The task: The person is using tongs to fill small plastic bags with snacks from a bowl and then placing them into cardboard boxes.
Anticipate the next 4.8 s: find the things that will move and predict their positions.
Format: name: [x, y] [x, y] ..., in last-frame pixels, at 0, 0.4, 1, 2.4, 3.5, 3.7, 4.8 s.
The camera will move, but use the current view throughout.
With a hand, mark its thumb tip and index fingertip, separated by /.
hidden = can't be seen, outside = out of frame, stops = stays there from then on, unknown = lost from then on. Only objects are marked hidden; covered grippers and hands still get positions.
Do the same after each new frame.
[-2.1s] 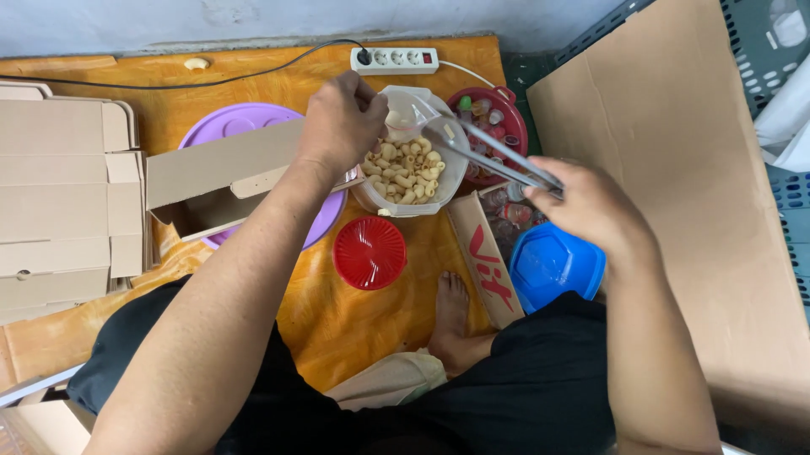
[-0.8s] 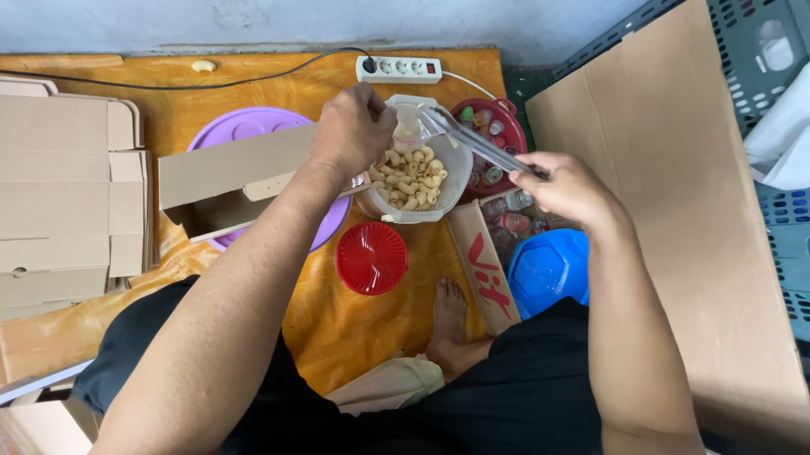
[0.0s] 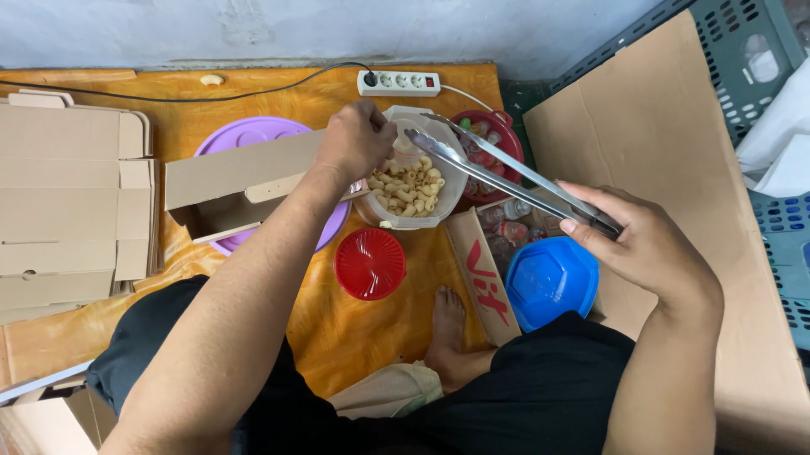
metal tongs: [513, 177] [504, 162] [430, 160] [510, 192] [515, 157] [475, 185] [434, 175]
small clear zip bag: [408, 139] [406, 122] [398, 129] [402, 149] [404, 126] [414, 134] [415, 140]
left hand: [384, 127]/[385, 133] [383, 105]/[379, 114] [374, 115]/[372, 124] [384, 131]/[385, 138] [371, 89]/[371, 100] [388, 103]/[387, 111] [402, 111]/[395, 118]
right hand: [570, 225]/[562, 184] [543, 202]/[543, 169] [451, 182]/[451, 164] [569, 240]/[557, 196] [549, 202]/[549, 170] [502, 207]/[499, 180] [454, 189]/[452, 175]

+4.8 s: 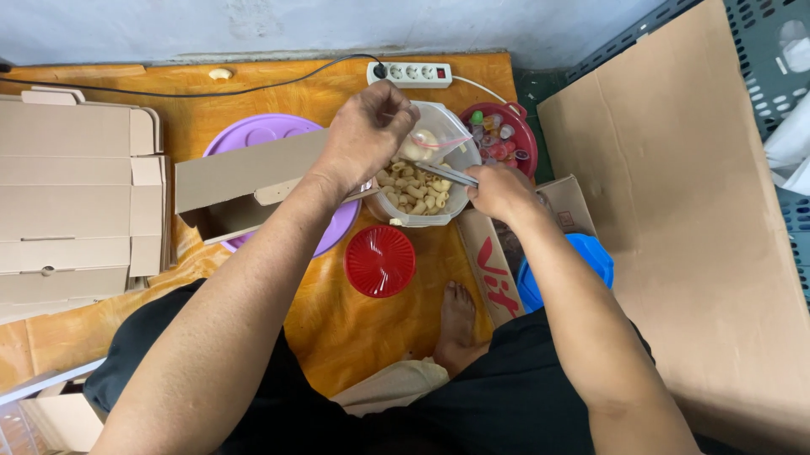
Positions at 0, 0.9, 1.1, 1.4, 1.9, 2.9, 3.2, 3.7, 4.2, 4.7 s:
metal tongs: [445, 173] [440, 178] [452, 179] [506, 165] [573, 192] [575, 86] [536, 58] [478, 53] [563, 29] [570, 33]
small clear zip bag: [428, 142] [428, 146] [427, 147] [427, 139] [425, 144] [439, 159] [438, 182] [421, 197] [448, 181] [450, 179]
left hand: [414, 111]/[406, 119] [412, 115]/[403, 125] [413, 113]/[404, 123] [410, 110]/[401, 122] [407, 114]/[402, 123] [426, 119]/[426, 127] [415, 131]/[415, 147] [399, 141]/[402, 156] [474, 167]/[454, 143] [471, 176]/[458, 149]
right hand: [466, 188]/[464, 173] [471, 191]/[461, 175] [479, 194]/[474, 174] [539, 193]/[534, 167] [629, 250]/[624, 203] [590, 171]/[569, 155] [539, 144]/[511, 141] [462, 157]/[476, 141] [494, 130]/[504, 117] [505, 126]/[518, 116]

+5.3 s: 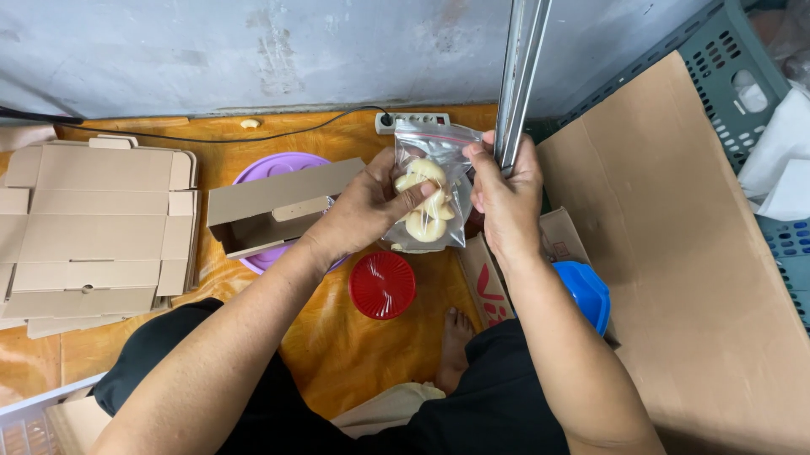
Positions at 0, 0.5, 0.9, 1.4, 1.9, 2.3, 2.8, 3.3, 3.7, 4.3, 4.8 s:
metal tongs: [520, 76] [518, 77] [514, 78] [506, 76] [503, 79] [494, 95] [505, 103] [479, 194] [436, 216] [434, 215] [462, 205]
small clear zip bag: [429, 187] [425, 184] [421, 187] [418, 192] [408, 194] [418, 179] [424, 173] [369, 123] [371, 127] [383, 144] [395, 152]
left hand: [437, 190]/[431, 166] [437, 193]/[430, 155] [429, 173]/[428, 161] [395, 143]/[410, 154] [390, 140]/[399, 158] [399, 151]/[400, 159] [396, 165]/[401, 158] [340, 110]/[347, 106] [343, 110]/[352, 108] [357, 125]/[365, 119] [371, 127]/[378, 125]
right hand: [475, 148]/[486, 138] [474, 149]/[487, 141] [471, 150]/[484, 141] [465, 154]/[475, 145] [461, 154]/[471, 145] [459, 156]/[470, 147] [487, 152]/[492, 150] [506, 218]/[508, 213] [461, 228]/[468, 217] [459, 224]/[464, 217] [490, 213]/[492, 212]

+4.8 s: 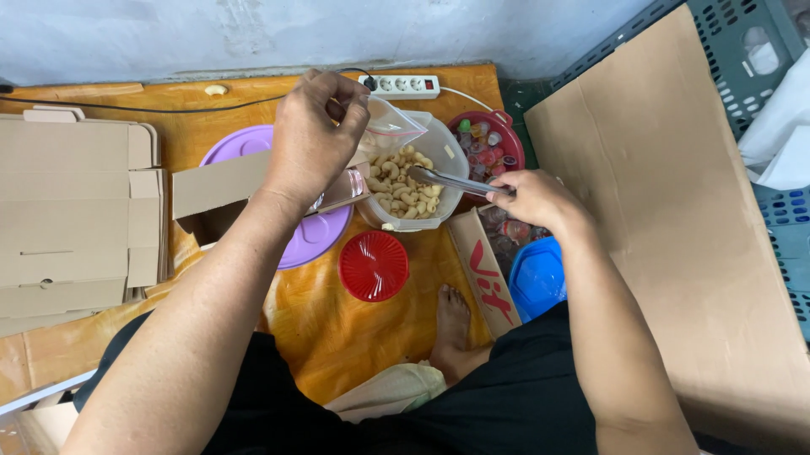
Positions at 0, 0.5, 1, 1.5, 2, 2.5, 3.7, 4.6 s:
metal tongs: [458, 183] [517, 147] [538, 170] [535, 159] [551, 75] [535, 67] [484, 53] [499, 71]
small clear zip bag: [387, 130] [403, 137] [419, 143] [424, 144] [431, 165] [432, 176] [390, 185] [283, 226]
left hand: [358, 101]/[366, 99] [380, 102]/[382, 105] [403, 114]/[407, 117] [408, 117]/[412, 122] [424, 122]/[427, 130] [421, 134]/[415, 135] [363, 177]/[363, 163] [235, 240]/[240, 245]
right hand: [489, 193]/[489, 190] [577, 190]/[566, 171] [604, 222]/[596, 188] [600, 216]/[595, 181] [544, 160]/[532, 150] [485, 135]/[496, 132] [429, 147]/[449, 136] [460, 148]/[474, 148]

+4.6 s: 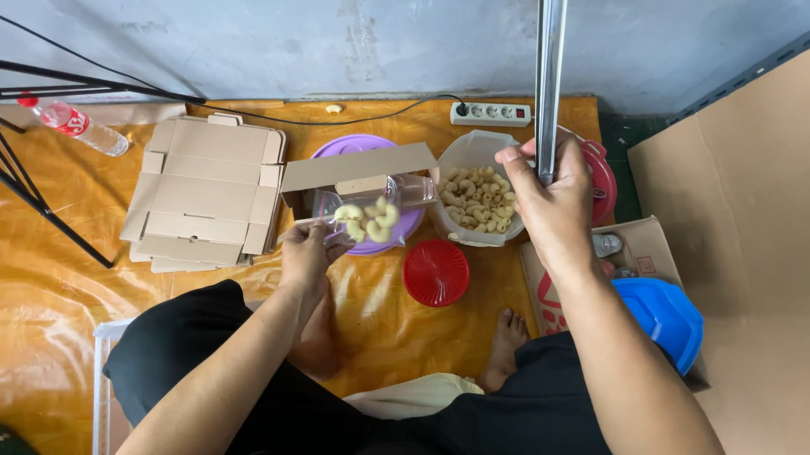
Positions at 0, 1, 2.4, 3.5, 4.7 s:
metal tongs: [549, 82] [544, 86] [727, 324] [670, 177] [596, 168]
small clear zip bag: [361, 220] [345, 201] stops
blue hexagonal lid: [654, 325] [654, 325] [654, 325] [588, 211] [490, 189]
left hand: [318, 219]/[322, 225] [356, 233]/[335, 214] [348, 306]/[335, 288] [510, 207]/[519, 243] [473, 214]/[436, 209]
right hand: [506, 150]/[522, 153] [508, 156]/[521, 157] [683, 361]/[699, 373] [672, 227]/[693, 234] [539, 204]/[555, 214]

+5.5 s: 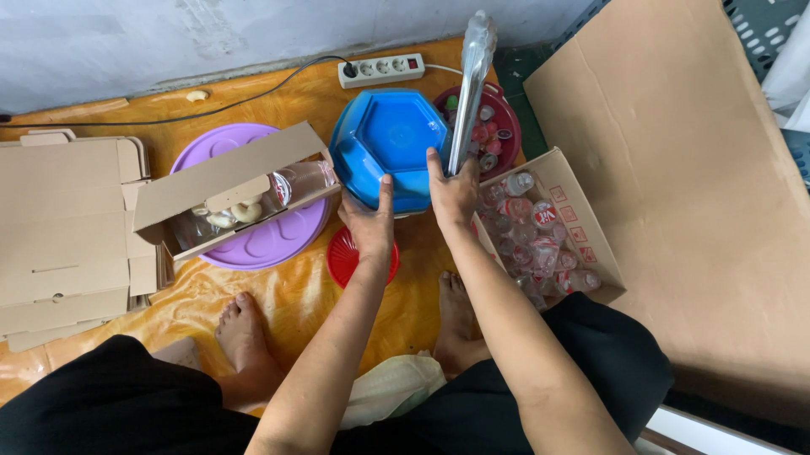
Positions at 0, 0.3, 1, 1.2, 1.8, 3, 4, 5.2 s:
metal tongs: [468, 99] [479, 94] [471, 94] [465, 101] [395, 63] [352, 74] [536, 97] [690, 53]
small clear zip bag: [228, 214] [228, 214] [228, 214] [228, 214] [228, 214] [213, 200] [379, 119] [380, 122]
long open cardboard box: [238, 191] [238, 191] [238, 191] [238, 191] [238, 191] [243, 173] [408, 115] [408, 134]
blue hexagonal lid: [392, 148] [400, 147] [399, 150] [398, 153] [382, 175] stops
left hand: [390, 178]/[345, 188] [399, 183]/[355, 192] [402, 177]/[350, 186] [401, 176]/[348, 188] [160, 142]/[176, 168] [89, 148]/[121, 190] [311, 54]/[336, 83] [264, 161]/[244, 150]
right hand: [431, 149]/[455, 166] [440, 151]/[464, 164] [435, 150]/[464, 163] [431, 151]/[463, 167] [372, 136]/[375, 143] [313, 136]/[349, 145] [492, 127]/[489, 138] [620, 72]/[602, 106]

